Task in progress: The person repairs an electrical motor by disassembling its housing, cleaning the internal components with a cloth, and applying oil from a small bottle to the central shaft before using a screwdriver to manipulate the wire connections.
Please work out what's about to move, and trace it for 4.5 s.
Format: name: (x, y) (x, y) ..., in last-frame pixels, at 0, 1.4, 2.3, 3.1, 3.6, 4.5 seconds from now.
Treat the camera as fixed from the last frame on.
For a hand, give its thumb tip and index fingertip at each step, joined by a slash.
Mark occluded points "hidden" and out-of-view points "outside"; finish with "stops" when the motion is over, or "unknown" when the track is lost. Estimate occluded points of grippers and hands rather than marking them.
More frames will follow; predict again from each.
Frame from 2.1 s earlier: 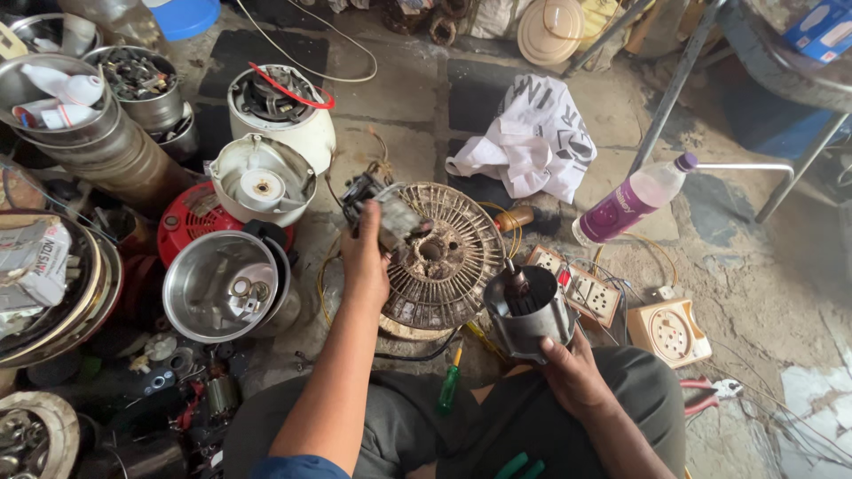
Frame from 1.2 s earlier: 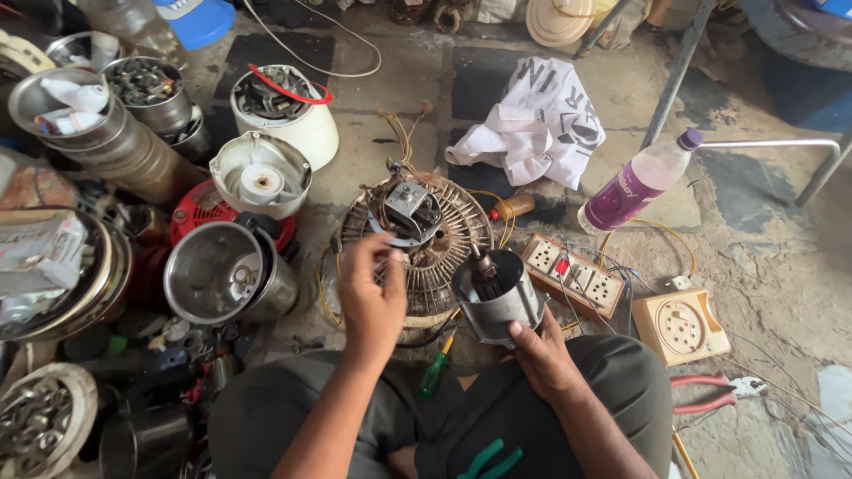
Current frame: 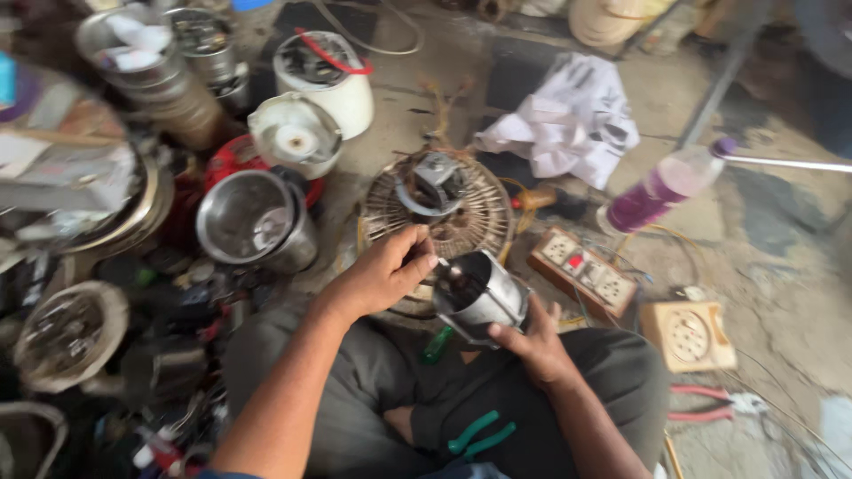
cylindrical metal motor housing: (479, 299) (481, 278) (476, 297) (486, 295) (712, 296) (534, 289)
motor rotor with long shaft and metal fan: (461, 282) (430, 278) hidden hidden (448, 282) (429, 260)
left hand: (436, 259)/(429, 255) (377, 312)/(370, 259) (475, 324)/(477, 290) (474, 323)/(481, 305) (462, 296)/(443, 261) (407, 267)/(443, 265)
right hand: (493, 323)/(528, 290) (483, 326)/(511, 236) (510, 295)/(519, 254) (542, 284)/(543, 256) (738, 312)/(691, 269) (520, 289)/(565, 274)

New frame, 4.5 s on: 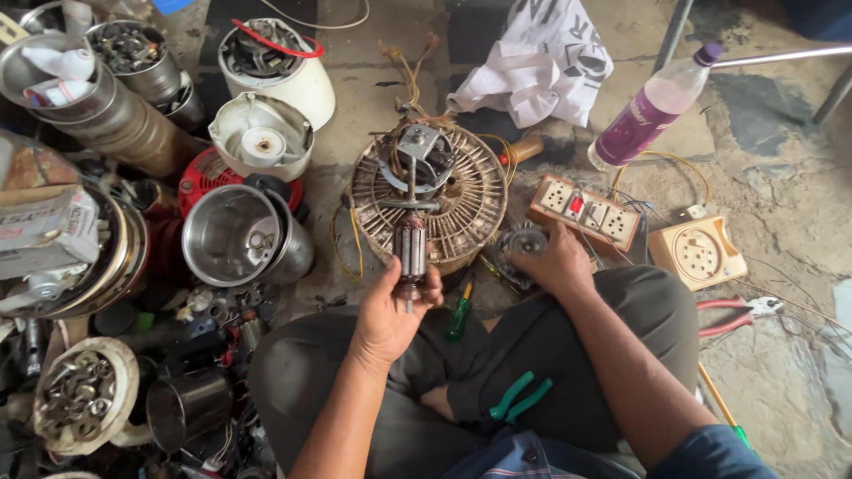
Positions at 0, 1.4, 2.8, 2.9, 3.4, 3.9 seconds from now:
motor rotor with long shaft and metal fan: (411, 247) (402, 262) (419, 270) (445, 277) (592, 188) (556, 207)
left hand: (390, 260)/(427, 249) (377, 275)/(388, 230) (418, 280)/(414, 249) (456, 300)/(445, 268) (431, 201)/(372, 153) (438, 182)/(394, 146)
right hand: (510, 254)/(551, 228) (456, 277)/(455, 276) (429, 318)/(435, 263) (434, 324)/(445, 268) (571, 213)/(591, 201) (550, 226)/(558, 213)

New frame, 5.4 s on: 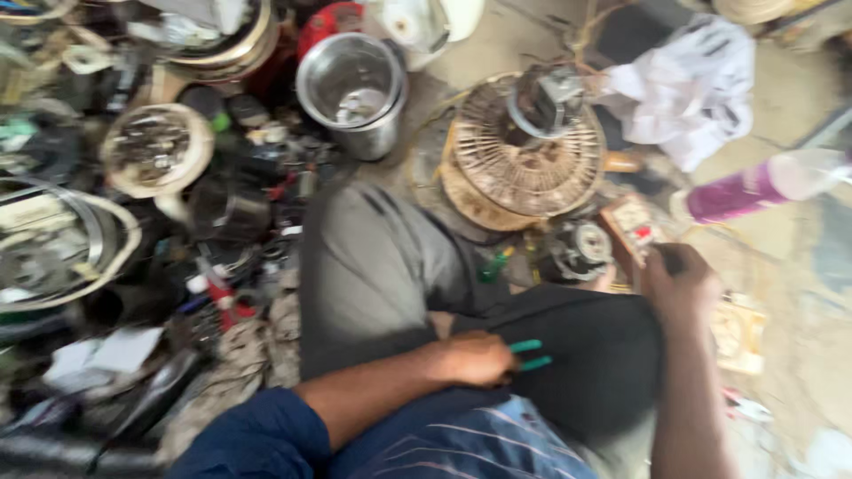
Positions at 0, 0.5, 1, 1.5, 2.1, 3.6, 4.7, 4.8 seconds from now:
motor stator with bracket and wires: (547, 101) (547, 101) (547, 101) (547, 101) (594, 86) (557, 49) (575, 52) (578, 52)
dirty beige cloth: (246, 379) (290, 329) (445, 305) (593, 316) (578, 267) (566, 150) (580, 159) (610, 131)
left hand: (510, 385)/(513, 375) (268, 290)/(253, 295) (447, 304)/(439, 293) (516, 324)/(512, 298) (607, 121)/(576, 55) (535, 42)/(583, 59) (568, 27)/(594, 48) (571, 39)/(592, 63)
right hand: (659, 256)/(666, 253) (659, 261)/(669, 257) (502, 335)/(499, 265) (688, 265)/(666, 254) (629, 255)/(616, 257) (566, 108)/(573, 96) (631, 122)/(636, 110) (566, 131)/(615, 76)

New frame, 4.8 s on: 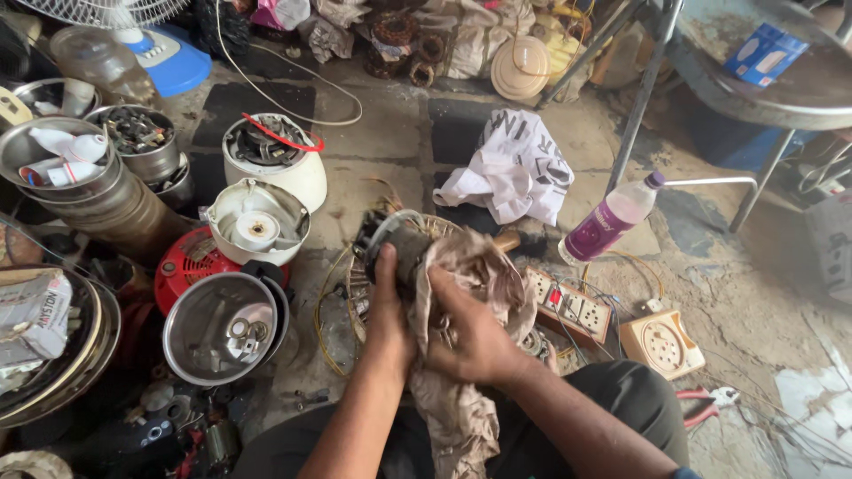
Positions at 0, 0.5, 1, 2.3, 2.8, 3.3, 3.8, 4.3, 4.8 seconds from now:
motor stator with bracket and wires: (399, 249) (414, 259) (429, 263) (354, 259) (360, 249) (426, 284) (402, 287) (409, 278) (410, 280)
dirty beige cloth: (463, 333) (455, 352) (445, 389) (420, 403) (474, 325) stops
green-handled screwdriver with yellow shaft: (461, 428) (461, 428) (461, 428) (461, 428) (461, 428) (461, 428) (476, 397) (492, 361) (470, 360)
left hand: (386, 254)/(417, 246) (407, 271)/(422, 253) (413, 285)/(420, 255) (334, 266)/(363, 240) (345, 260)/(363, 234) (417, 275)/(428, 288) (368, 274)/(413, 272) (387, 272)/(410, 270) (386, 274)/(407, 271)
right hand: (428, 338)/(437, 279) (434, 325)/(439, 312) (471, 289)/(448, 293) (388, 357)/(392, 308) (467, 226)/(466, 190) outside/(494, 470) (479, 450)/(481, 427) (495, 390)/(489, 347) (476, 379)/(471, 349)

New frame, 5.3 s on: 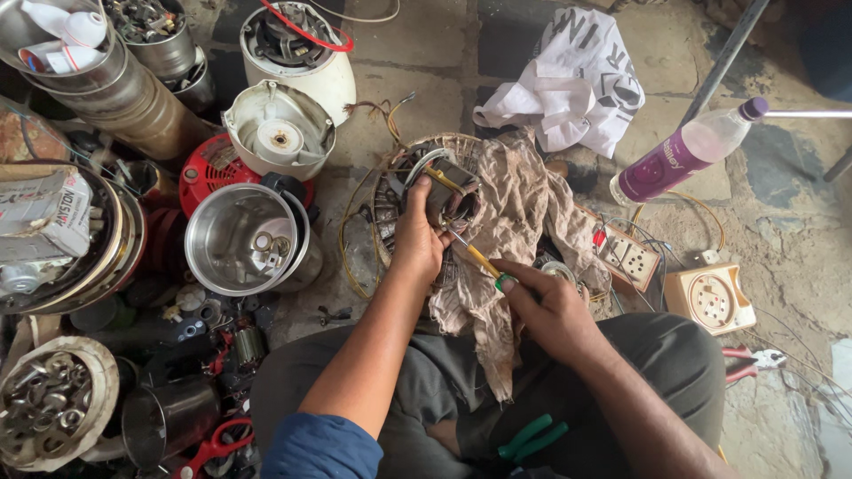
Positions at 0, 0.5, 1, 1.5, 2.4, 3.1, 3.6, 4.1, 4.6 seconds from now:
motor stator with bracket and wires: (445, 190) (433, 188) (432, 188) (434, 190) (434, 190) (413, 192) (414, 194) (421, 178) (445, 180)
green-handled screwdriver with yellow shaft: (498, 277) (490, 274) (486, 274) (488, 275) (489, 287) (512, 224) (510, 224) (538, 262) (519, 378)
left hand: (422, 181)/(439, 183) (409, 181)/(435, 179) (405, 183)/(429, 179) (407, 182)/(431, 178) (406, 184)/(434, 176) (388, 178)/(420, 172) (391, 177)/(420, 171) (423, 186)/(417, 163) (479, 209)/(445, 161)
right hand: (505, 286)/(498, 263) (502, 278)/(491, 261) (494, 283)/(487, 258) (496, 284)/(490, 261) (500, 278)/(472, 288) (522, 250)/(509, 214) (522, 250)/(508, 216) (555, 257)/(541, 275) (519, 392)/(520, 369)

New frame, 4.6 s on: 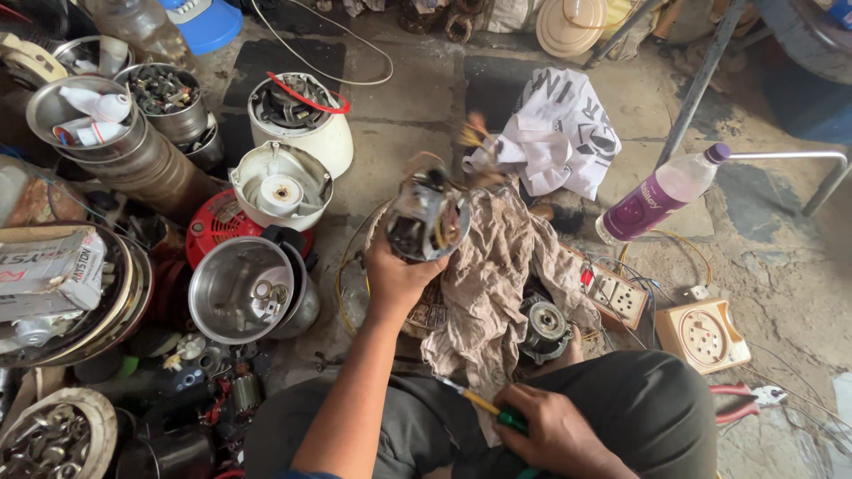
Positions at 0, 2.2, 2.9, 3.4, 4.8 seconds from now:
motor stator with bracket and wires: (426, 221) (443, 235) stops
green-handled screwdriver with yellow shaft: (499, 414) hidden (492, 448) outside outside
motor armature with copper windings and black fan: (245, 392) (245, 392) (241, 383) (171, 463) (435, 360)
left hand: (451, 249)/(418, 206) outside (243, 442)/(240, 429) outside (395, 354)/(408, 336)
right hand: (501, 429)/(501, 405) (472, 434)/(472, 420) (481, 417)/(479, 407) (488, 434)/(478, 396) (472, 438)/(478, 356)

